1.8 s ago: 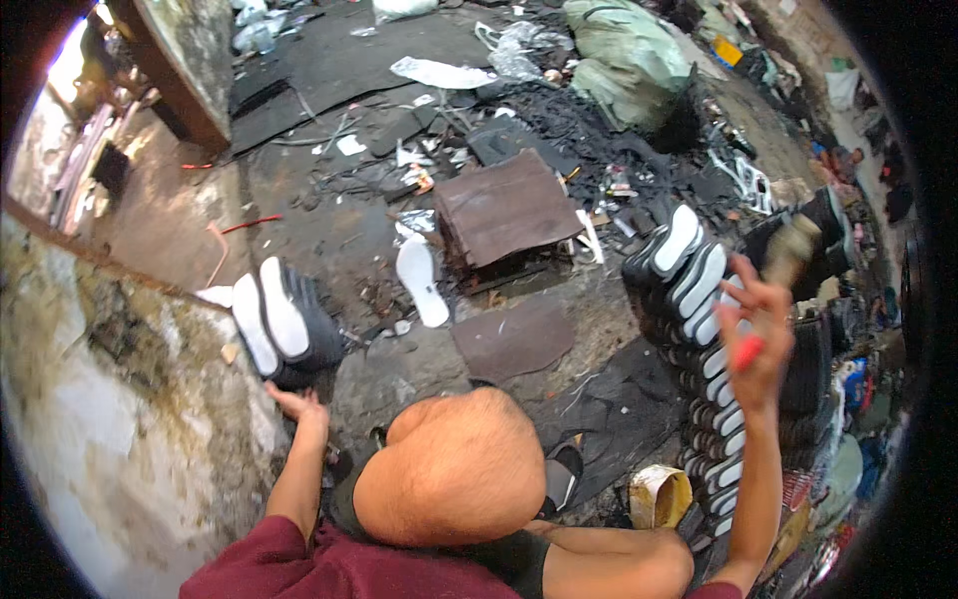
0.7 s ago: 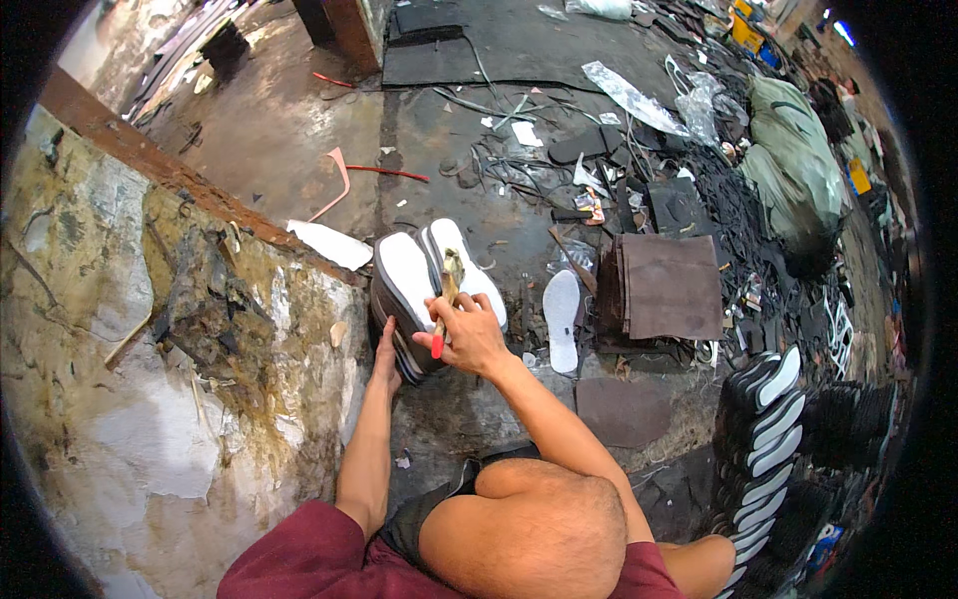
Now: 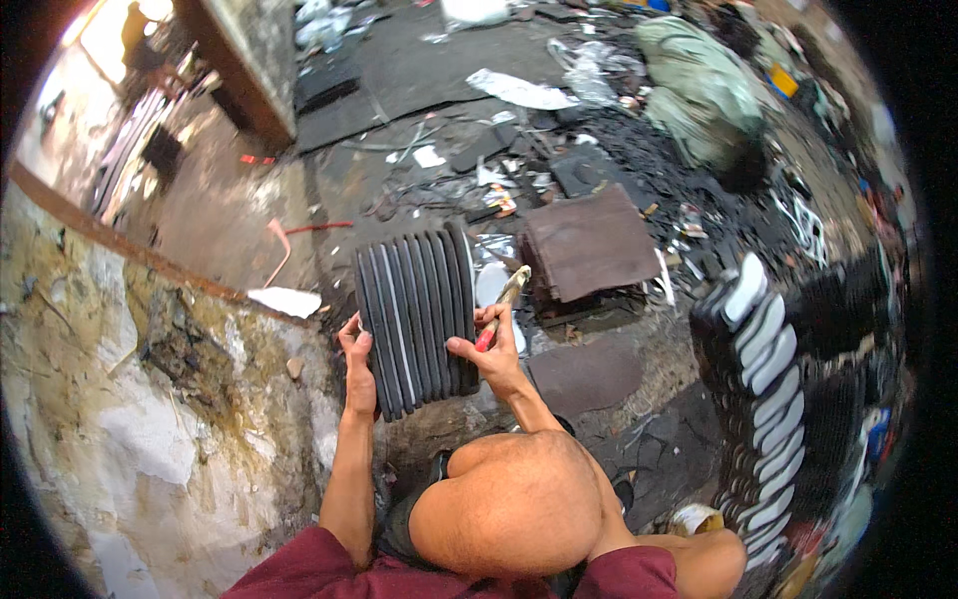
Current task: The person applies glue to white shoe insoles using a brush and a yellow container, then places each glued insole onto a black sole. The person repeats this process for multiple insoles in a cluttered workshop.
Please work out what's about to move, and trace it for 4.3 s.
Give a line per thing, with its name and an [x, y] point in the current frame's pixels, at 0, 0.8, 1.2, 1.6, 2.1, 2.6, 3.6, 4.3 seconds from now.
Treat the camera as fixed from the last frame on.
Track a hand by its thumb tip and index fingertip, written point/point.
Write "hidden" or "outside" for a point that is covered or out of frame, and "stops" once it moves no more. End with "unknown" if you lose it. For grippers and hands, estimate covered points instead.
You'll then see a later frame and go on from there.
glue brush with red-tipped handle: [503, 305] [637, 381] [666, 379] [692, 419] [758, 528] [708, 578] [728, 535] [738, 532]
stack of black soles with white insoles: [416, 319] [609, 343] [647, 337] [654, 379] [647, 372] stops
black sole with white insole: hidden hidden hidden hidden [627, 308] [705, 455] [746, 423] [709, 506]
left hand: [357, 331]/[358, 310] [582, 290]/[574, 276] [631, 351]/[617, 266] [646, 373]/[621, 328] [615, 279]/[639, 304] [711, 428]/[699, 460] [716, 483]/[721, 452] [709, 513]/[712, 502]
right hand: [446, 341]/[480, 316] [604, 380]/[622, 372] [618, 380]/[646, 377] [660, 397]/[681, 405] [764, 522]/[758, 519] [725, 569]/[730, 561] [732, 508]/[745, 510] [738, 507]/[757, 499]

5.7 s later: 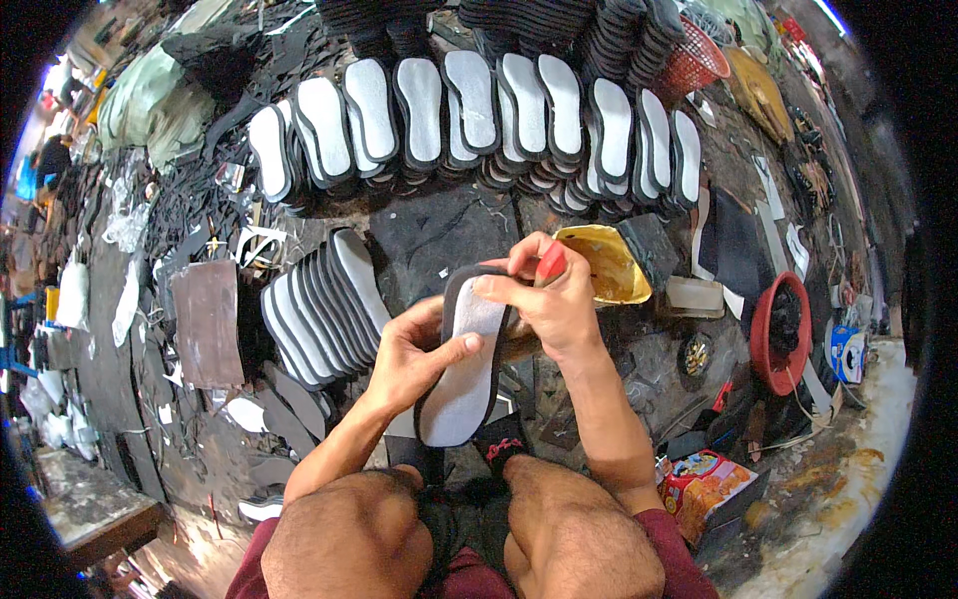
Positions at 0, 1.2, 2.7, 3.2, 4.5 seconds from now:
glue brush with red-tipped handle: [539, 285] [640, 265] [445, 276] [406, 358] [473, 350]
black sole with white insole: [464, 356] [473, 296] [399, 261] [391, 276] [336, 280]
left hand: [479, 339]/[474, 301] [487, 303]/[463, 267] [351, 239]/[421, 220] [347, 244]/[407, 235] [297, 266]/[345, 241]
right hand: [478, 289]/[512, 274] [634, 264]/[643, 257] [421, 319]/[416, 292] [401, 368]/[383, 359] [449, 386]/[450, 362]

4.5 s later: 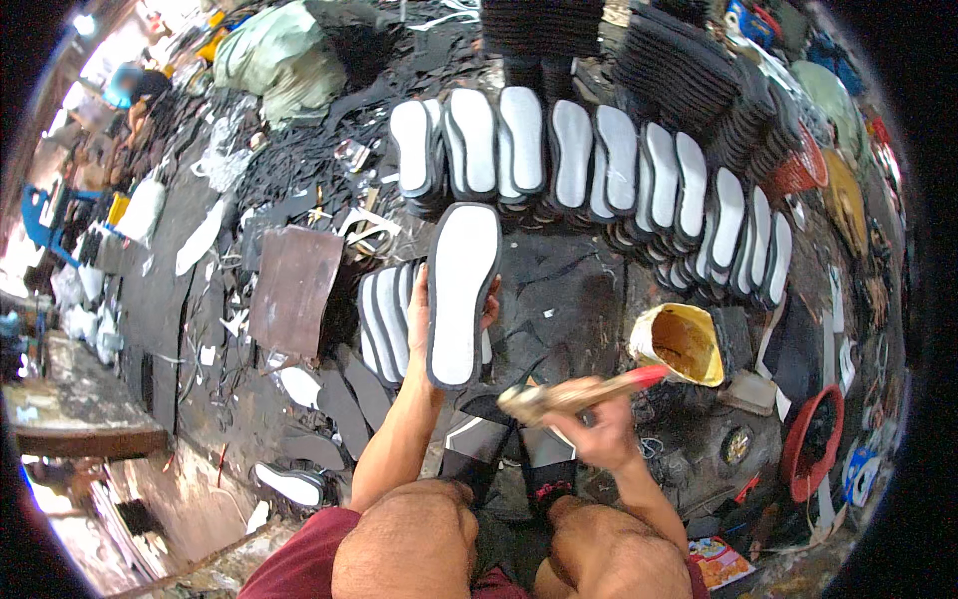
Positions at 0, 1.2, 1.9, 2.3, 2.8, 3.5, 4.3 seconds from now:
glue brush with red-tipped handle: [576, 394] [643, 357] [681, 369] [699, 337] [700, 405] [590, 300] [502, 444]
black sole with white insole: [461, 294] [412, 145] stops
black sole with white insole: hidden hidden hidden hidden [481, 298] [543, 331] [479, 317]
left hand: [422, 267]/[474, 258] [366, 128]/[382, 138] [352, 284]/[331, 277] [450, 304]/[418, 277] [453, 285]/[489, 249] [493, 264]/[560, 269] [426, 261]/[489, 252]
right hand: [545, 420]/[553, 399] [612, 364]/[625, 350] [676, 369]/[666, 355] [695, 341]/[706, 340] [696, 408]/[703, 405] [568, 322]/[581, 299] [501, 440]/[502, 424]

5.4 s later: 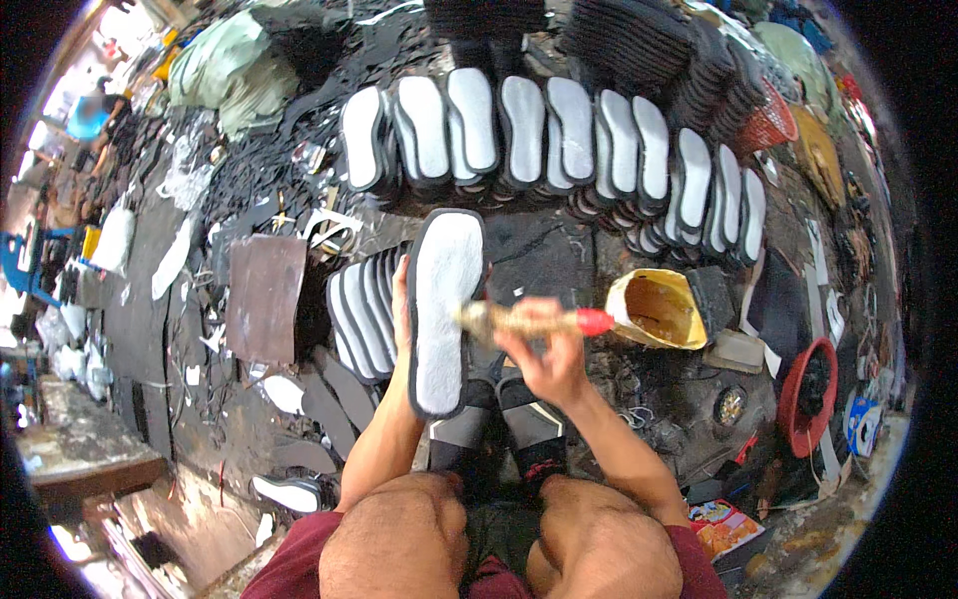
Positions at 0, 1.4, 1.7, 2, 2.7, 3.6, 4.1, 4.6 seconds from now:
glue brush with red-tipped handle: [527, 320] [678, 293] [701, 307] [688, 378] [558, 208] [481, 320] [512, 305] [549, 233]
black sole with white insole: [443, 311] [414, 137] stops
black sole with white insole: hidden hidden [364, 330] [421, 291] [485, 314] [454, 298] [440, 300] [450, 302]
left hand: [397, 258]/[457, 243] [402, 291]/[382, 301] [317, 311]/[359, 292] [366, 251]/[433, 235] [452, 256]/[516, 260] [400, 254]/[454, 246] [389, 260]/[437, 247] [407, 260]/[461, 243]
right hand: [501, 338]/[514, 319] [668, 295]/[674, 291] [685, 302]/[690, 301] [687, 378]/[696, 372] [528, 230]/[536, 218] [465, 346]/[463, 323] [484, 329]/[496, 316] [512, 275]/[542, 222]

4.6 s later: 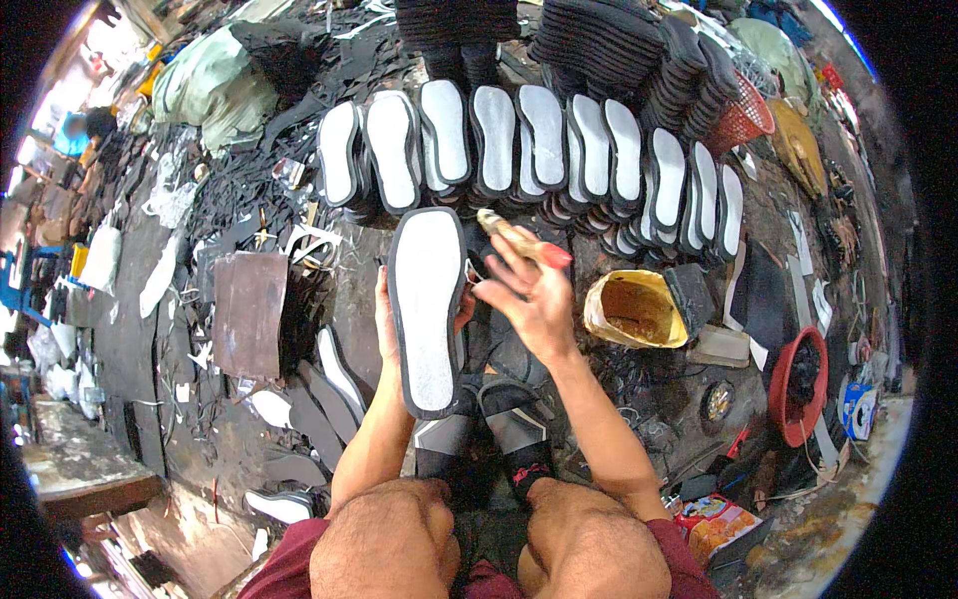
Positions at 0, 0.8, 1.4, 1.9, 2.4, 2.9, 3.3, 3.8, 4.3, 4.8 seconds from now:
glue brush with red-tipped handle: [521, 240] [608, 331] [613, 376] [701, 313] [722, 343] [782, 338] [537, 221] [523, 266] [452, 279] [500, 316]
black sole with white insole: [428, 311] [441, 125] stops
black sole with white insole: hidden hidden hidden hidden [365, 318] [462, 303] [478, 313] [445, 305] [459, 316] [445, 318]
left hand: [383, 271]/[435, 253] [371, 83]/[449, 87] [298, 344]/[279, 344] [375, 293]/[360, 294] [318, 294]/[351, 286] [406, 249]/[473, 248] [434, 260]/[490, 256] [397, 259]/[454, 244] [390, 277]/[449, 263] [385, 279]/[445, 273]
right hand: [485, 282]/[514, 229] [579, 349]/[612, 310] [599, 384]/[610, 362] [691, 315]/[696, 306] [707, 335]/[714, 333] [771, 332]/[774, 321] [517, 245]/[522, 232] [499, 289]/[496, 274] [452, 299]/[460, 278] [491, 314]/[482, 304]

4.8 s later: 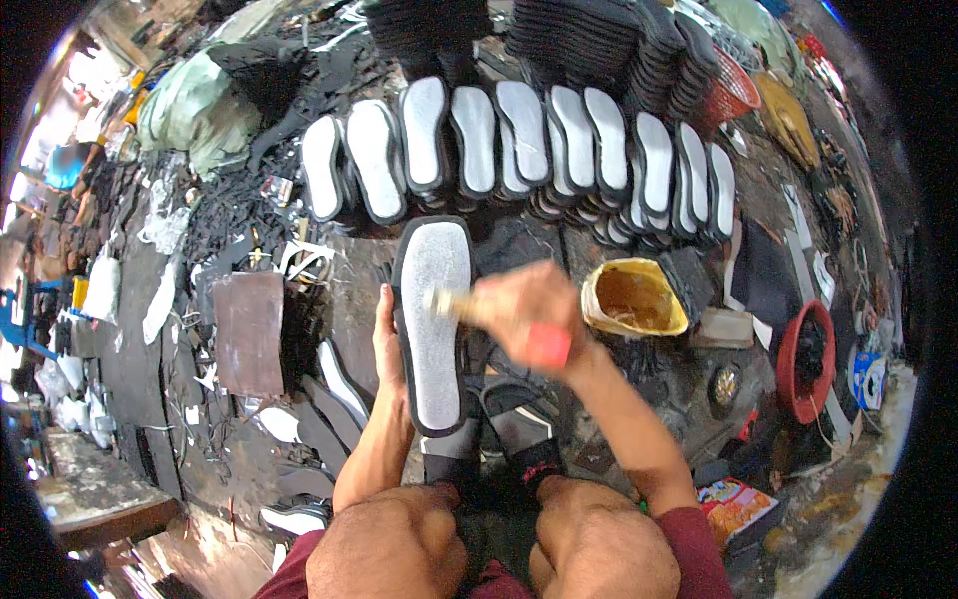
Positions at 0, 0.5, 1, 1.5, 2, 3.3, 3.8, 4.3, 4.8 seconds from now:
glue brush with red-tipped handle: [491, 317] [502, 396] [683, 365] [635, 281] [679, 370] [483, 412] [511, 199] [659, 366] [708, 357]
black sole with white insole: [434, 325] [419, 318] [469, 130] stops
black sole with white insole: hidden hidden hidden [388, 320] [415, 298] [414, 309] [439, 326] [474, 316] [515, 130]
left hand: [375, 289]/[436, 278] [371, 279]/[432, 268] [363, 128]/[421, 140] [394, 294]/[372, 288] [355, 260]/[419, 242] [363, 268]/[424, 252] [383, 282]/[449, 266] [424, 274]/[477, 274] [384, 252]/[368, 246]
right hand: [482, 316]/[472, 306] [492, 423]/[492, 402] [662, 374]/[675, 358] [626, 291]/[638, 281] [677, 378]/[686, 373] [469, 432]/[464, 414] [489, 216]/[501, 199] [639, 376]/[648, 361] [687, 357]/[698, 343]

